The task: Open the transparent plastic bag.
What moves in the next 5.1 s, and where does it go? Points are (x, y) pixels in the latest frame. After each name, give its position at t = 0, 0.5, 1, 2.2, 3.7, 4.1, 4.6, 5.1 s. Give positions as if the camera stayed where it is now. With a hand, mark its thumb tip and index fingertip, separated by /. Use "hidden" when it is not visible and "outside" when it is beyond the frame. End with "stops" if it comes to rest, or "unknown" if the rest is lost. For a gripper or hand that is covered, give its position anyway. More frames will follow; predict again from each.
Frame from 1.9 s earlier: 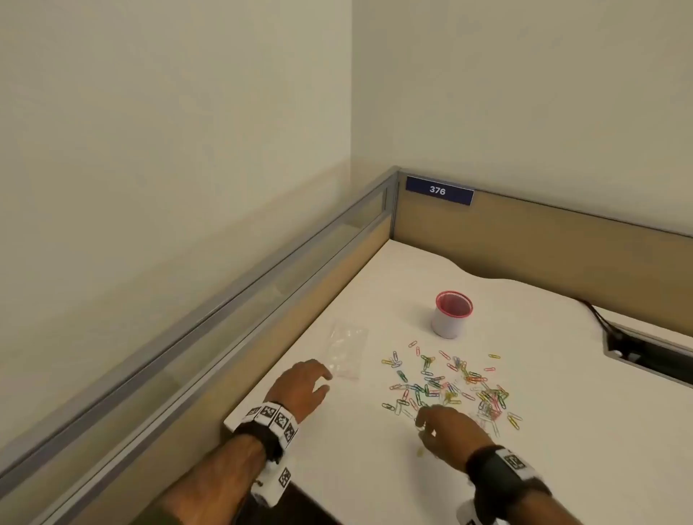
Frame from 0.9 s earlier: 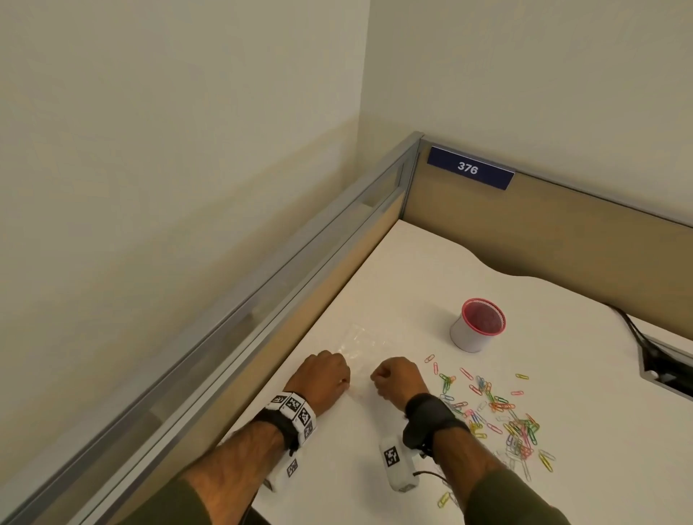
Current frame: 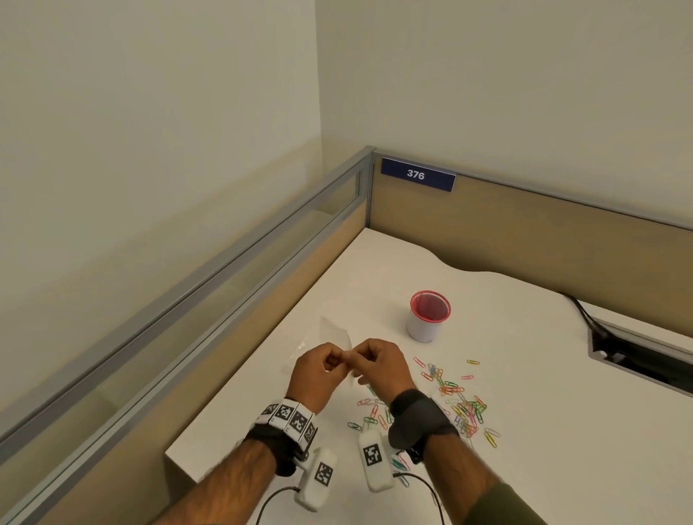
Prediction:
transparent plastic bag: (335, 338) (343, 340) (349, 341) (349, 329) (345, 342) (352, 347) (342, 344) (347, 335)
left hand: (349, 360)/(347, 361) (349, 359)/(341, 372) (345, 357)/(340, 373) (348, 339)/(339, 353) (324, 349)/(326, 348) (373, 380)/(351, 319) (358, 364)/(352, 337) (368, 364)/(358, 326)
right hand: (346, 351)/(348, 359) (353, 350)/(348, 355) (351, 349)/(349, 353) (352, 346)/(357, 339) (379, 341)/(370, 329) (364, 346)/(356, 339) (340, 354)/(341, 343) (334, 349)/(336, 353)

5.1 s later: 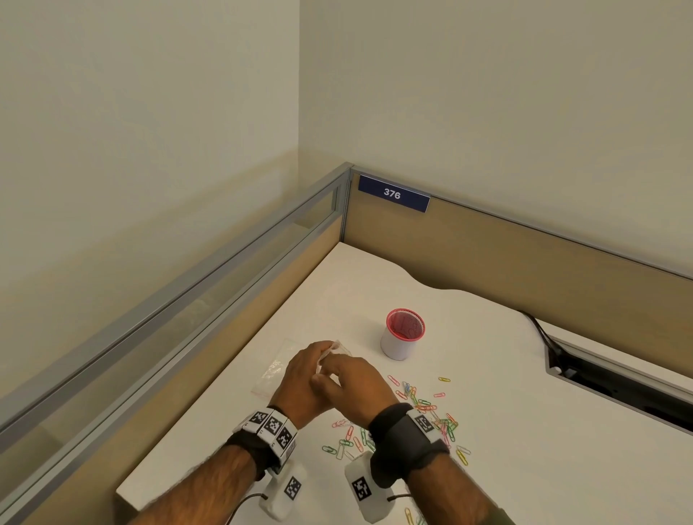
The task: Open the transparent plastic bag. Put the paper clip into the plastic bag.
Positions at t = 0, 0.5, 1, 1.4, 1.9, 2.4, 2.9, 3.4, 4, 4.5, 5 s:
transparent plastic bag: (328, 357) (320, 358) (313, 362) (318, 366) (332, 380) (330, 378) (336, 377) (349, 379) (352, 367) (330, 364) (334, 367)
pile of colorful paper clips: (417, 409) (417, 409) (417, 409) (417, 409) (417, 409) (387, 439) (377, 436) stops
left hand: (347, 386)/(337, 346) (336, 376)/(323, 353) (328, 382)/(317, 352) (332, 385)/(323, 356) (348, 398)/(333, 367) (350, 400)/(333, 368) (353, 399)/(339, 367) (364, 401)/(351, 368) (362, 384)/(350, 359) (341, 381)/(332, 360) (345, 385)/(334, 364)
right hand: (315, 373)/(316, 376) (361, 344)/(356, 347) (439, 409)/(439, 383) (452, 436)/(458, 431) (453, 388)/(452, 376) (410, 438)/(417, 418) (420, 418)/(417, 421) (372, 359)/(370, 356) (386, 346)/(374, 340) (420, 457)/(417, 456) (407, 455)/(412, 453)

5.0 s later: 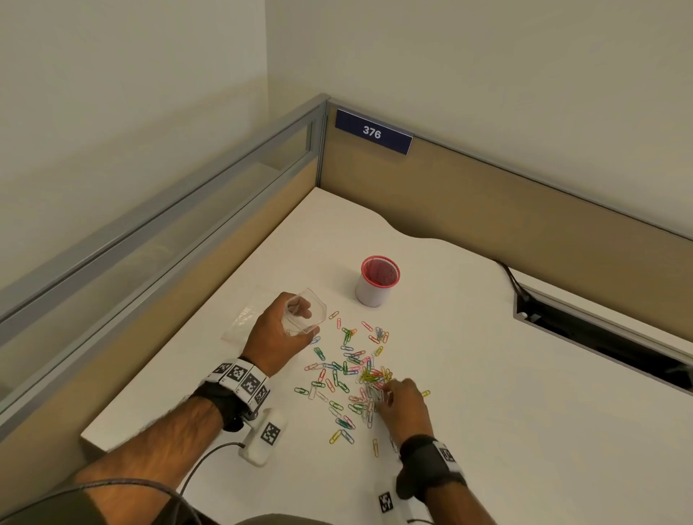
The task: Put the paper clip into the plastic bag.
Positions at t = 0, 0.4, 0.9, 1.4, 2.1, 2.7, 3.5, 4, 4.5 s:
transparent plastic bag: (304, 313) (308, 312) (314, 312) (328, 316) (312, 317) (311, 312) (327, 314) (329, 313) (297, 310)
left hand: (315, 330)/(305, 310) (319, 329)/(308, 308) (325, 328)/(314, 307) (344, 329)/(335, 303) (324, 333)/(312, 313) (323, 328)/(313, 308) (338, 330)/(327, 310) (340, 329)/(332, 308) (311, 326)/(301, 307)
right hand: (376, 394)/(381, 392) (359, 389)/(359, 369) (381, 355)/(379, 356) (334, 294)/(333, 293) (419, 383)/(415, 380) (354, 389)/(363, 365) (368, 315)/(369, 315) (354, 283)/(348, 281) (401, 332)/(398, 322)

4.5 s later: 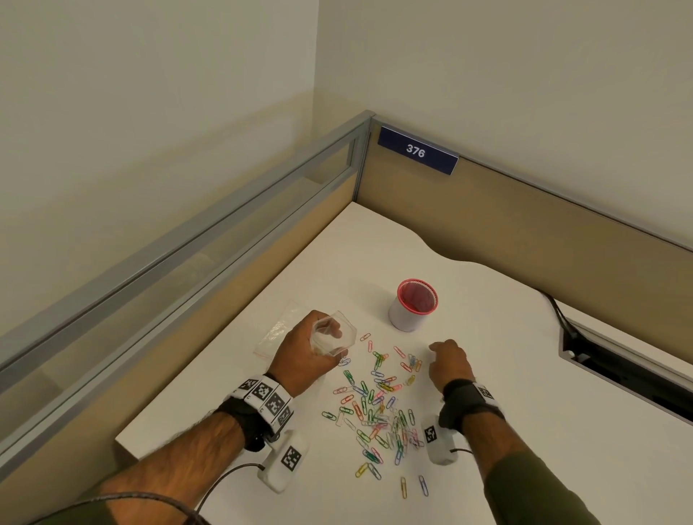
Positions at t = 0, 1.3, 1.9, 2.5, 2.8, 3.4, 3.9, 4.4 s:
transparent plastic bag: (332, 334) (321, 320) (336, 341) (339, 344) (356, 346) (353, 342) (344, 340) (351, 339)
pile of colorful paper clips: (377, 409) (360, 408) (359, 418) (377, 425) (377, 425) (377, 425) (374, 420) (369, 413)
left hand: (345, 353)/(337, 331) (331, 336)/(322, 317) (348, 357)/(338, 336) (353, 361)/(341, 340) (367, 364)/(357, 342) (365, 359)/(356, 338) (356, 356)/(347, 336) (361, 355)/(353, 336)
right hand: (435, 362)/(432, 351) (379, 385)/(371, 376) (370, 410)/(373, 395) (412, 388)/(408, 384) (396, 343)/(393, 335) (426, 356)/(422, 354) (387, 446)/(408, 422) (378, 404)/(388, 378)

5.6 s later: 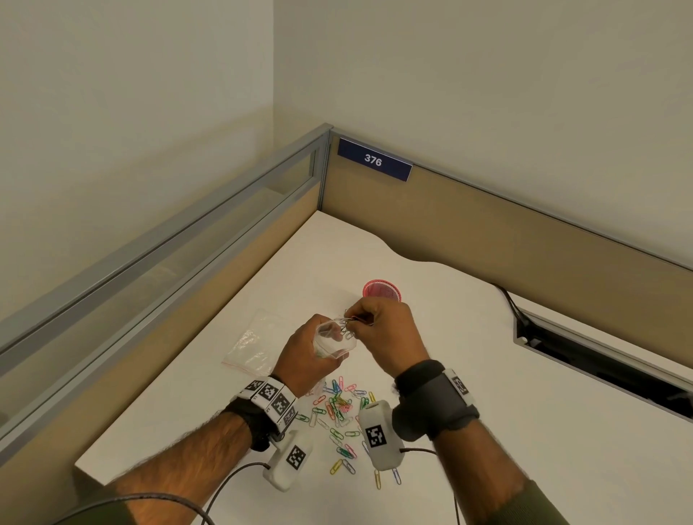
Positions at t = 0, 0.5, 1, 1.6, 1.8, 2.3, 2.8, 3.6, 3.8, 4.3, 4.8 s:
transparent plastic bag: (335, 339) (337, 340) (325, 341) (310, 340) (305, 341) (312, 352) (323, 362) (316, 352) (312, 343) (320, 327) (331, 341)
pile of colorful paper clips: (341, 411) (341, 411) (341, 411) (338, 405) (345, 407) (345, 407) (348, 407) (329, 406) (326, 405) (336, 408) (336, 408)
left hand: (344, 354)/(337, 334) (349, 354)/(340, 335) (337, 355)/(329, 336) (322, 353)/(312, 334) (317, 354)/(307, 337) (324, 365)/(314, 346) (334, 376)/(326, 357) (327, 367)/(318, 347) (324, 358)/(315, 339) (327, 341)/(321, 323) (340, 356)/(333, 337)
right hand: (350, 320)/(346, 317) (354, 315)/(341, 314) (395, 386)/(385, 387) (367, 417)/(350, 412) (400, 458)/(379, 458) (410, 415)/(392, 415) (385, 417)/(373, 410) (340, 409)/(348, 393) (339, 396)/(343, 393) (380, 392)/(377, 392) (374, 335)/(372, 331)

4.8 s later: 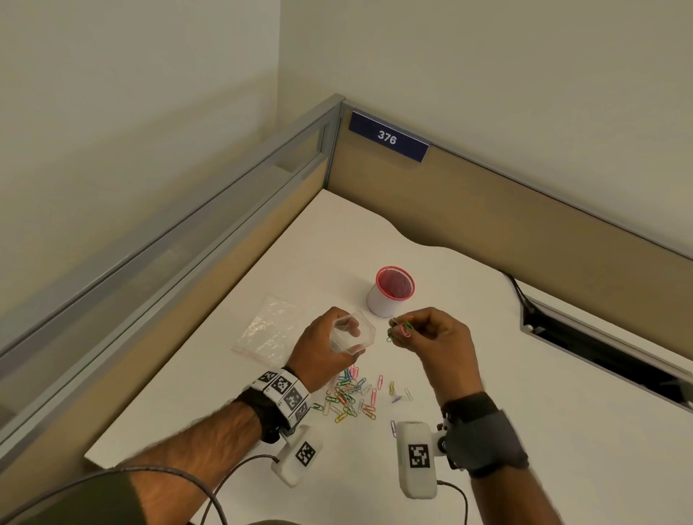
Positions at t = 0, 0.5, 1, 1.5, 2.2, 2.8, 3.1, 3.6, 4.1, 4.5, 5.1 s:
transparent plastic bag: (352, 333) (360, 339) (331, 329) (329, 323) (339, 329) (339, 327) (354, 329) (347, 324) (297, 306) (315, 309) (340, 322)
pile of colorful paper clips: (350, 397) (350, 397) (350, 397) (340, 394) (338, 400) (349, 402) (349, 402) (349, 402) (349, 402) (327, 401) (333, 412)
left hand: (361, 348)/(354, 329) (372, 351)/(364, 332) (344, 343)/(334, 325) (342, 335)/(332, 318) (353, 343)/(344, 323) (352, 341)/(343, 323) (366, 342)/(359, 322) (360, 338)/(352, 320) (310, 317)/(300, 302) (328, 320)/(319, 304) (353, 333)/(343, 315)
right hand: (400, 330)/(399, 325) (392, 315)/(387, 310) (411, 389)/(407, 387) (345, 368)/(342, 356) (340, 411)/(342, 392) (388, 368)/(386, 365) (378, 311)/(374, 305) (394, 313)/(391, 311) (324, 352)/(315, 334) (333, 389)/(329, 386) (363, 401)/(359, 396)

